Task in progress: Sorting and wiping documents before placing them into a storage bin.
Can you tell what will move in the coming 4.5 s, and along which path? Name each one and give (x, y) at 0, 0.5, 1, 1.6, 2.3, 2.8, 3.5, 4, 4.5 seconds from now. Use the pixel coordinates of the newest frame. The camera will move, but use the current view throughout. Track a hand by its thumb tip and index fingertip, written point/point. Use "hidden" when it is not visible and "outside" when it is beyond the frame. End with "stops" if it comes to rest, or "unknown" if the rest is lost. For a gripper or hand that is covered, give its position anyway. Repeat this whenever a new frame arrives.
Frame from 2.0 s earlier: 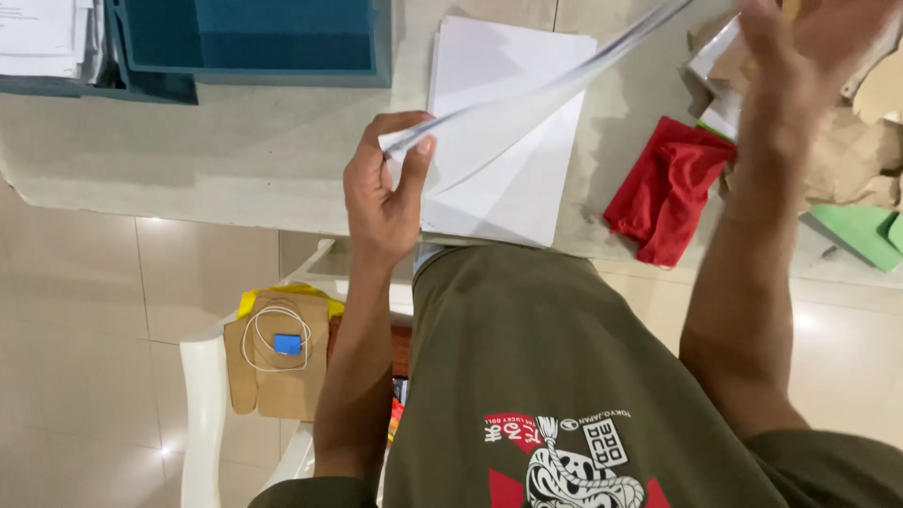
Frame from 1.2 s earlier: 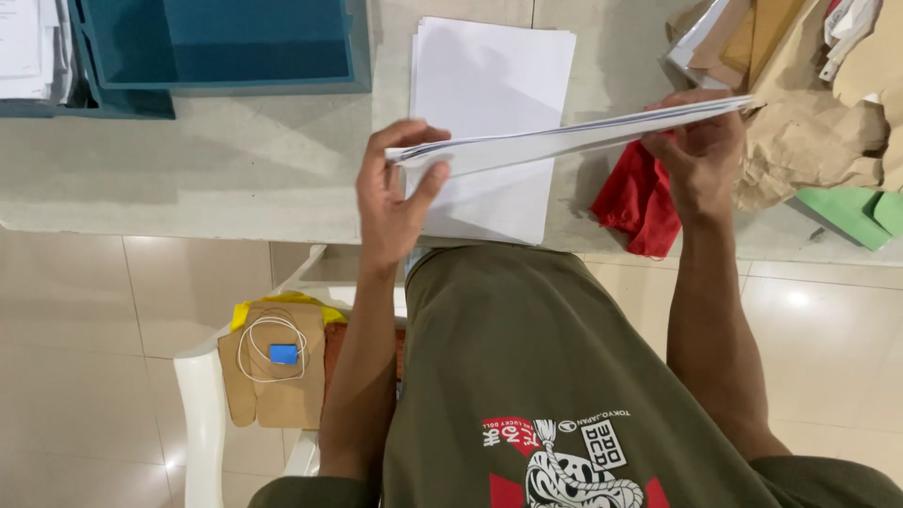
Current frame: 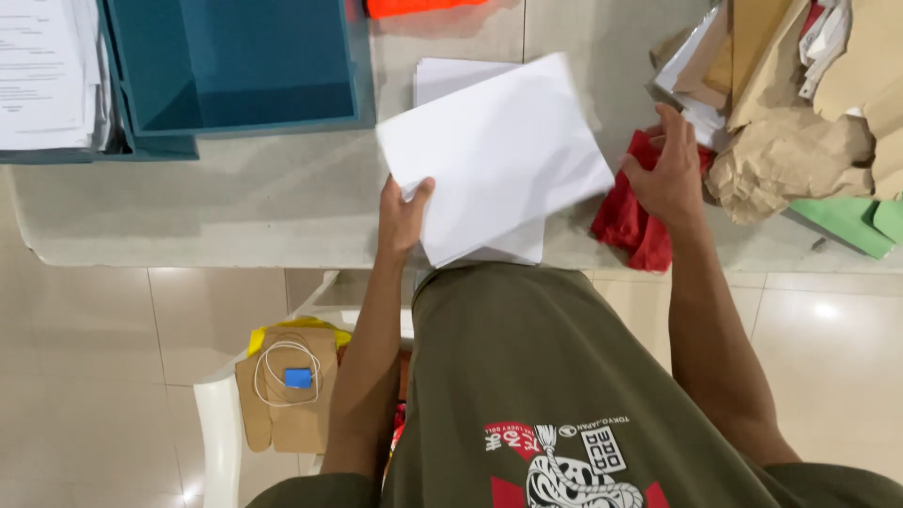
thin sheaf of white printed papers: (495, 159) (488, 161) (494, 168) (503, 169) (513, 173) (524, 187) (513, 169) stops
red cloth: (632, 209) (632, 209) (659, 186) (535, 161) (450, 163) (377, 153) (484, 102) (405, 144) (434, 133)
left hand: (432, 177)/(425, 162) (425, 186)/(418, 171) (430, 193)/(422, 179) (435, 190)/(427, 171) (437, 186)/(431, 178) (454, 196)/(453, 198) (447, 192)/(446, 193) (443, 191)/(440, 200) (441, 191)/(443, 200)
right hand: (625, 158)/(657, 109) (618, 198)/(684, 178) (643, 192)/(695, 159) (540, 186)/(550, 152) (504, 192)/(503, 159) (473, 168)/(471, 139) (572, 112)/(574, 88) (463, 183)/(449, 154) (455, 177)/(449, 148)

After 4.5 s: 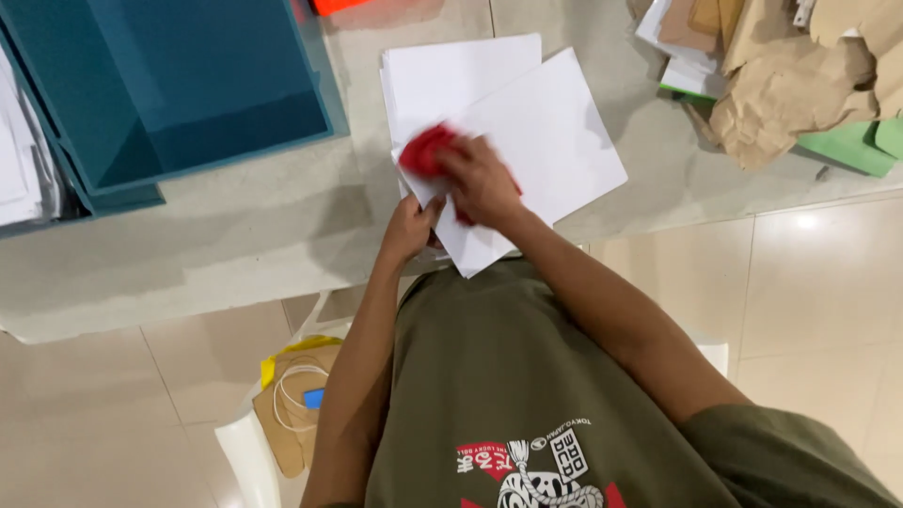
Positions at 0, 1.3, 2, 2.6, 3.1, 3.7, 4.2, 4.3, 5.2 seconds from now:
thin sheaf of white printed papers: (515, 159) (510, 170) (516, 160) (520, 164) (508, 171) stops
red cloth: (439, 159) (572, 93) (497, 241) (488, 247) (608, 193) (571, 148) (538, 167) (516, 133) (410, 172)
right hand: (453, 180)/(442, 150) (580, 109)/(578, 80) (511, 253)/(495, 237) (498, 262)/(479, 250) (627, 195)/(607, 184) (589, 153)/(577, 146) (552, 172)/(534, 162) (535, 135)/(510, 122) (424, 179)/(411, 148)

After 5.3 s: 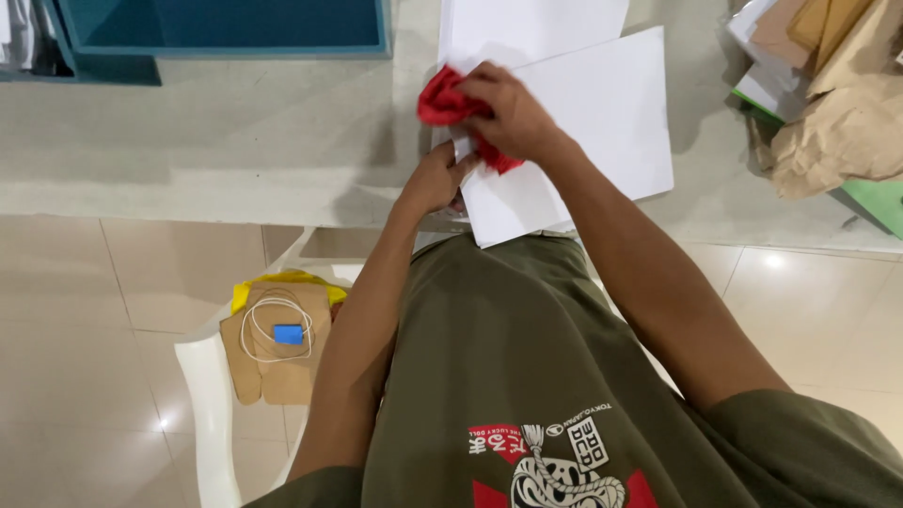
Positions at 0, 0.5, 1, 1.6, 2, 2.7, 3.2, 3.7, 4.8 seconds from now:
red cloth: (459, 107) (561, 135) (496, 217) (514, 227) (522, 219) (585, 197) (539, 209) (493, 208) (533, 189)
left hand: (471, 157)/(468, 156) (476, 150)/(473, 160) (445, 123)/(468, 157) (469, 138)/(472, 154) (466, 134)/(469, 147) (466, 132)/(468, 148) (465, 134)/(471, 146) (462, 130)/(467, 146) (463, 127)/(472, 148)
right hand: (465, 132)/(453, 100) (577, 148)/(568, 127) (500, 234)/(482, 217) (526, 241)/(508, 229) (528, 232)/(518, 213) (588, 211)/(581, 192) (554, 216)/(543, 200) (499, 216)/(481, 206) (547, 200)/(543, 180)

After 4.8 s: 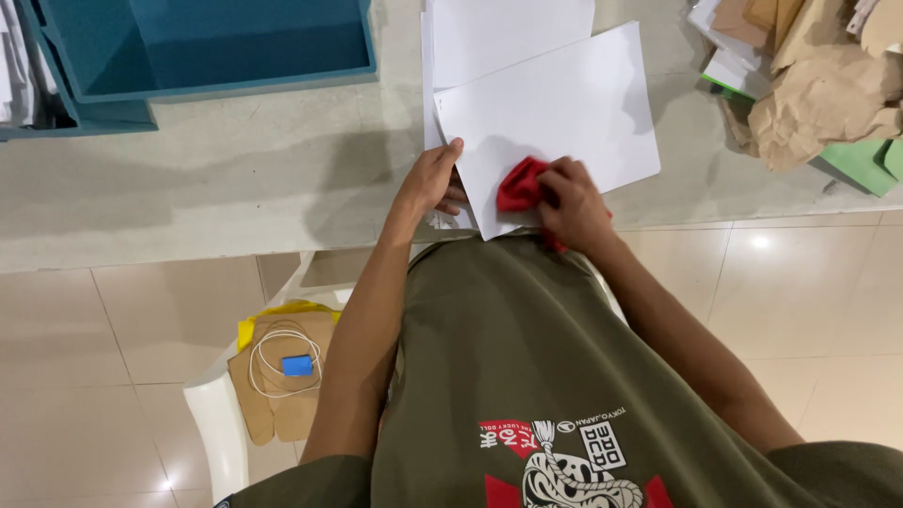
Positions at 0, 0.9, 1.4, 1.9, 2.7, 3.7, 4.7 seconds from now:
thin sheaf of white printed papers: (550, 130) (549, 130) (550, 127) (550, 127) (547, 133) (550, 130) (554, 160)
red cloth: (531, 190) (523, 143) (544, 129) (561, 83) (518, 132) (721, 149) (694, 179)
left hand: (457, 137)/(466, 157) (445, 130)/(464, 158) (438, 126)/(462, 156) (468, 142)/(470, 166) (464, 149)/(465, 169) (433, 163)/(433, 139) (465, 174)/(463, 147)
right hand: (545, 200)/(539, 181) (538, 154)/(532, 125) (551, 150)/(552, 123) (564, 111)/(570, 73) (518, 153)/(520, 119) (683, 136)/(755, 92) (654, 147)/(657, 113)

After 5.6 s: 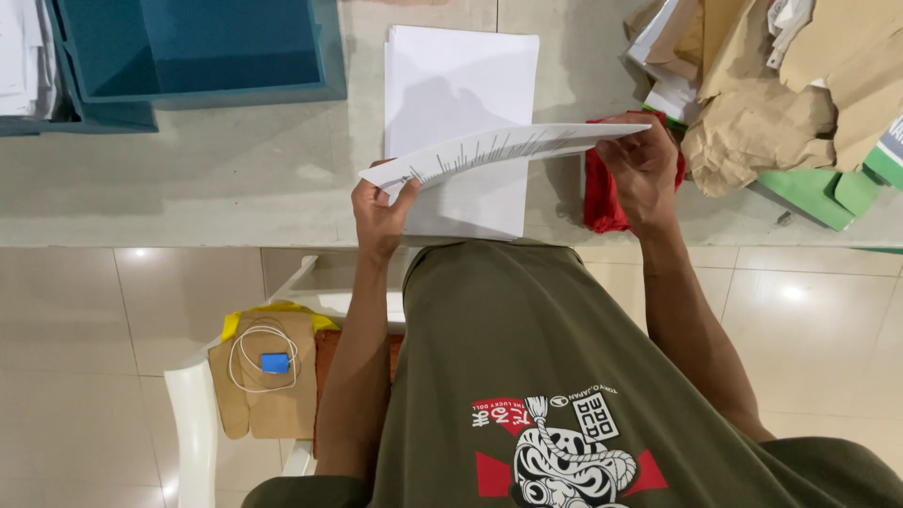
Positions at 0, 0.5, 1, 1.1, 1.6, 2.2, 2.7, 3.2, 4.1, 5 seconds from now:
red cloth: (618, 176) (618, 176) (618, 176) (618, 176) (618, 176) (618, 176) (618, 176) (637, 161) (551, 145) (560, 144)
left hand: (416, 182)/(411, 169) (409, 171)/(409, 165) (413, 173)/(410, 163) (412, 173)/(410, 165) (403, 164)/(397, 158) (408, 165)/(398, 150) (424, 176)/(425, 168) (424, 189)/(418, 165) (433, 177)/(418, 173) (446, 180)/(420, 175)
right hand: (601, 144)/(609, 126) (618, 135)/(629, 128) (618, 138)/(619, 127) (620, 134)/(623, 125) (638, 121)/(646, 115) (630, 134)/(637, 112) (608, 145)/(637, 102) (615, 192)/(632, 163) (542, 162)/(554, 128) (557, 170)/(566, 135)

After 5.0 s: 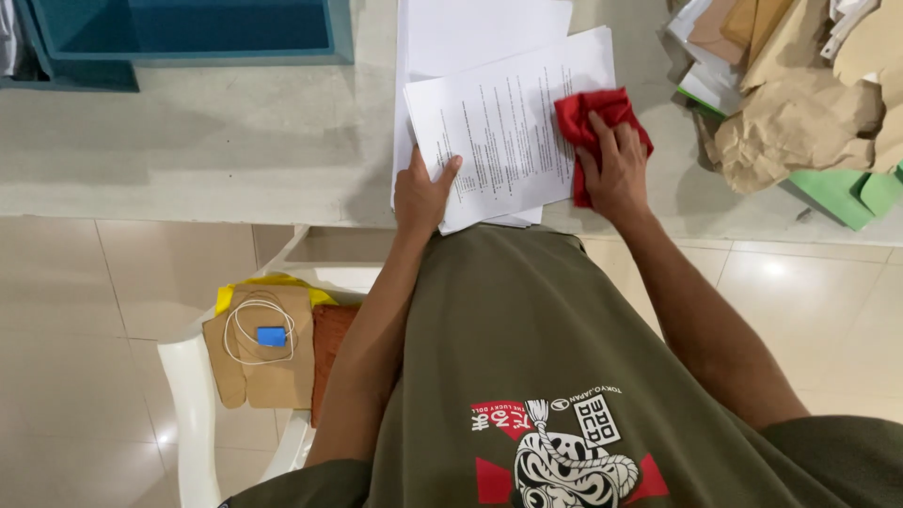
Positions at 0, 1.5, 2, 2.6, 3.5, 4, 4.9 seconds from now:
red cloth: (600, 135) (590, 193) (576, 78) (565, 187) (438, 109) (525, 79) (584, 170)
left hand: (461, 159)/(432, 150) (459, 162)/(436, 154) (459, 165)/(433, 154) (461, 159)/(437, 153) (455, 174)/(430, 148) (460, 165)/(434, 156) (440, 153)/(432, 153)
right hand: (581, 153)/(595, 115) (575, 210)/(582, 175) (555, 92)/(564, 53) (556, 209)/(549, 175) (428, 127)/(420, 94) (514, 96)/(508, 64) (573, 188)/(563, 158)

